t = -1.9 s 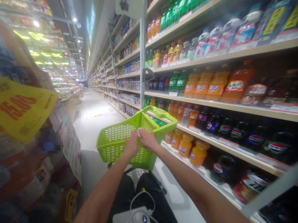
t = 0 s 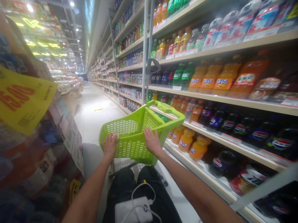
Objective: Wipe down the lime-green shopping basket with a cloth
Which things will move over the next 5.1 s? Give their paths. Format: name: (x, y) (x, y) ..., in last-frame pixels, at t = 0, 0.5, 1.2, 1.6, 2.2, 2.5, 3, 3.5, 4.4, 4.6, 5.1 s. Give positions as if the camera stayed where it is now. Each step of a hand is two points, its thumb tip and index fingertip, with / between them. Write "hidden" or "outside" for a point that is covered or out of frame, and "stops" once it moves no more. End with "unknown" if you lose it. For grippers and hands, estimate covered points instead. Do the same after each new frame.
small white cloth: (114, 136) (104, 138) (106, 139) (116, 137) (124, 136) (133, 134) (126, 135) (132, 134) (136, 132) (148, 128) (148, 127)
left hand: (115, 136)/(116, 131) (105, 139)/(105, 133) (108, 140)/(107, 133) (116, 138)/(116, 131) (124, 137)/(123, 130) (132, 137)/(133, 129) (128, 141)/(124, 131) (129, 144)/(124, 132) (128, 144)/(123, 132) (127, 145)/(124, 132) (131, 145)/(128, 132)
right hand: (146, 135)/(143, 126) (145, 136)/(142, 127) (142, 138)/(141, 130) (138, 139)/(136, 131) (139, 138)/(137, 130) (138, 139)/(135, 130) (126, 138)/(125, 131) (132, 136)/(130, 130) (137, 133)/(134, 129) (148, 129)/(144, 126) (151, 127)/(147, 125)

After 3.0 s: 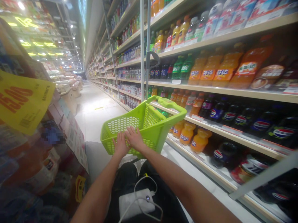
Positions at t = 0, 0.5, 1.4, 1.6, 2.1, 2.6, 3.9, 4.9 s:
small white cloth: (127, 131) (132, 130) (137, 128) (149, 123) (148, 123) (150, 122) (157, 120) (150, 118)
left hand: (129, 138)/(125, 128) (130, 140)/(125, 129) (129, 141)/(124, 129) (128, 141)/(125, 129) (132, 141)/(129, 129) (132, 141)/(128, 129) (125, 143)/(123, 129) (122, 142)/(119, 128)
right hand: (127, 134)/(126, 128) (133, 133)/(130, 127) (138, 129)/(134, 125) (148, 125)/(144, 122) (151, 123)/(148, 121) (153, 123)/(148, 120) (155, 120)/(154, 116) (151, 119)/(147, 117)

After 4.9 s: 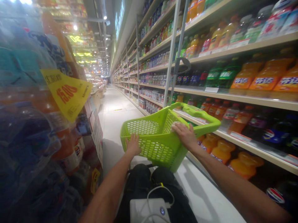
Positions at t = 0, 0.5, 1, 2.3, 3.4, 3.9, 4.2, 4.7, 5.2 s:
lime-green shopping basket cart: (161, 136) (161, 134) (159, 135) (157, 131) (158, 131) stops
small white cloth: (175, 126) (166, 127) (160, 129) (169, 125) (157, 129) (162, 130) (163, 131) (156, 132) (143, 133)
left hand: (140, 144)/(138, 130) (140, 144)/(138, 130) (138, 142)/(136, 129) (144, 142)/(144, 129) (150, 138)/(151, 126) (162, 130)/(161, 126) (165, 130)/(164, 127) (155, 131)/(156, 127) (143, 132)/(145, 128)
right hand: (176, 126)/(171, 124) (168, 127)/(163, 124) (163, 129)/(158, 127) (169, 128)/(164, 124) (160, 131)/(155, 125) (169, 135)/(164, 128) (171, 131)/(167, 124) (164, 133)/(160, 126) (164, 135)/(161, 127)

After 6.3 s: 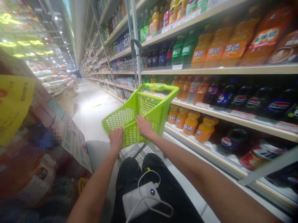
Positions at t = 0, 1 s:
small white cloth: (122, 129) (137, 132)
left hand: (122, 128)/(123, 123) (134, 131)/(136, 126)
right hand: (140, 123)/(136, 114) (140, 123)/(142, 117)

